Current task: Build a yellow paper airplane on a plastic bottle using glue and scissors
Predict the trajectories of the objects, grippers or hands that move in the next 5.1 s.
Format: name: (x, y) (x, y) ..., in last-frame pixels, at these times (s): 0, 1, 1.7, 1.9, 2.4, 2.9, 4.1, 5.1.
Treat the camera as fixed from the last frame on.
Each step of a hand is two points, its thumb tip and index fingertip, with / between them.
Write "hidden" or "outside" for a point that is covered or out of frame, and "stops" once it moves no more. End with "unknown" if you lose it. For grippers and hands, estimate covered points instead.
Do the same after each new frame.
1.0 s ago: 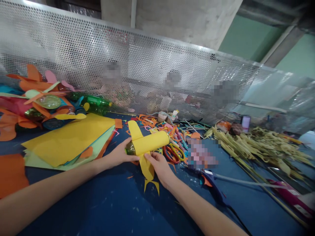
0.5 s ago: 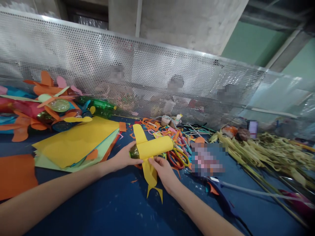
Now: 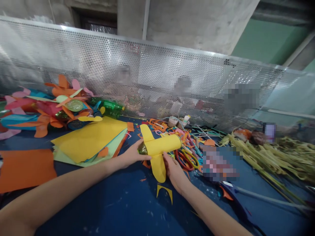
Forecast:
plastic bottle airplane with yellow paper wings: (159, 146) (145, 127) (142, 123) stops
small yellow paper rectangle: hidden (170, 138) (170, 138) (170, 138) (170, 138) (171, 137) (138, 160) (140, 158)
left hand: (152, 158)/(150, 140) (141, 133)/(140, 127) (136, 126)/(133, 117) (134, 129)/(131, 117) (163, 146)/(164, 147) (171, 149)/(174, 146) (139, 144)/(139, 143) (141, 145)/(142, 144)
right hand: (163, 153)/(157, 156) (164, 150)/(157, 162) (161, 153)/(154, 164) (161, 153)/(154, 164) (160, 154)/(153, 164) (162, 153)/(155, 164) (158, 140)/(156, 134) (166, 138)/(163, 133)

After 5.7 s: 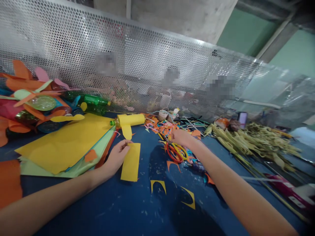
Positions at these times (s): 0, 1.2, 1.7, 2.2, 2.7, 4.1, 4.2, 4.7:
small yellow paper rectangle: (131, 162) (131, 163) (131, 164) (143, 160) (144, 154) (143, 155) (142, 156) (142, 158)
scissors with red and yellow handles: (176, 151) (163, 147) (165, 141) (168, 142) stops
left hand: (132, 146)/(133, 145) (132, 147)/(133, 146) (132, 147)/(133, 146) (136, 150)/(135, 148) (136, 149)/(133, 148) (136, 152)/(136, 152) (136, 153)/(136, 153) (135, 154)/(136, 153)
right hand: (172, 140)/(172, 139) (162, 150)/(164, 143) (165, 141)/(166, 136) (146, 160)/(147, 160) (156, 153)/(154, 152) (154, 153)/(158, 152) (154, 154)/(156, 154) (154, 156)/(151, 156)

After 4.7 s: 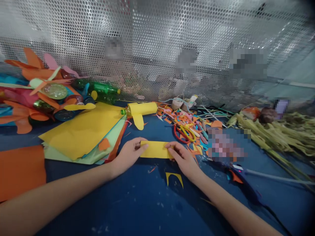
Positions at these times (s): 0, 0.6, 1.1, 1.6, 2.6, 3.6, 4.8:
small yellow paper rectangle: (157, 150) (158, 150) (161, 147) (158, 147) (158, 163) (159, 157) (157, 149)
left hand: (149, 146)/(149, 145) (148, 143)/(150, 143) (153, 154)/(152, 134) (148, 147)/(152, 144) (151, 150)/(152, 138) (149, 147)/(145, 146) (150, 152)/(153, 144)
right hand: (169, 148)/(166, 148) (166, 159)/(165, 151) (168, 155)/(168, 150) (168, 154)/(166, 150) (165, 161)/(164, 159) (167, 156)/(166, 154) (192, 100)/(189, 96)

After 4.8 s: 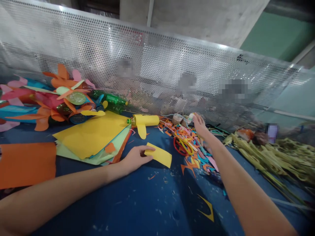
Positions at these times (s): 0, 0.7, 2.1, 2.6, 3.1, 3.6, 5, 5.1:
small yellow paper rectangle: (159, 155) (160, 151) (162, 157) (160, 154) (158, 154) (160, 163) (159, 168) (159, 168)
left hand: (153, 157)/(155, 151) (153, 156)/(156, 146) (158, 164)/(160, 156) (156, 157)/(158, 147) (155, 155)/(154, 138) (155, 156)/(157, 141) (163, 180)/(164, 177) (164, 180)/(163, 178)
right hand: (190, 116)/(188, 113) (169, 163)/(167, 154) (170, 165)/(171, 160) (169, 163)/(171, 161) (170, 161)/(167, 159) (173, 158)/(174, 157) (170, 160)/(168, 162) (170, 160)/(168, 162)

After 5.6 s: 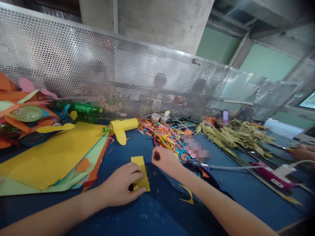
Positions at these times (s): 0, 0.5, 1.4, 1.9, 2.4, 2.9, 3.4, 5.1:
small yellow paper rectangle: (141, 173) (139, 176) (139, 176) (139, 176) (139, 176) (140, 174) (138, 172) (153, 134)
left hand: (144, 191)/(144, 184) (137, 166)/(139, 167) (139, 169)/(138, 170) (135, 161)/(135, 162) (128, 154)/(128, 167) (131, 162)/(135, 160) (102, 141)/(96, 141) unknown
right hand: (155, 157)/(154, 158) (139, 170)/(141, 168) (139, 170)/(138, 170) (140, 163)/(134, 161) (142, 161)/(144, 161) (142, 168)/(137, 157) (141, 165)/(134, 160) (157, 132)/(153, 127)

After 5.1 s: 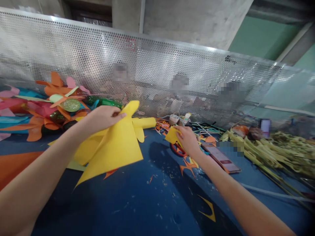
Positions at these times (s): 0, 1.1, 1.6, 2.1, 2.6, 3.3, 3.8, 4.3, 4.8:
small yellow paper rectangle: (172, 136) (179, 136) stops
large yellow paper sheet with cut edge: hidden (155, 152) (155, 151) (152, 147) stops
right hand: (177, 134)/(173, 128) (176, 181)/(166, 170) (170, 175)/(170, 179) (168, 166)/(171, 168) (173, 166)/(173, 162) (172, 165)/(174, 165) (172, 166)/(174, 167) stops

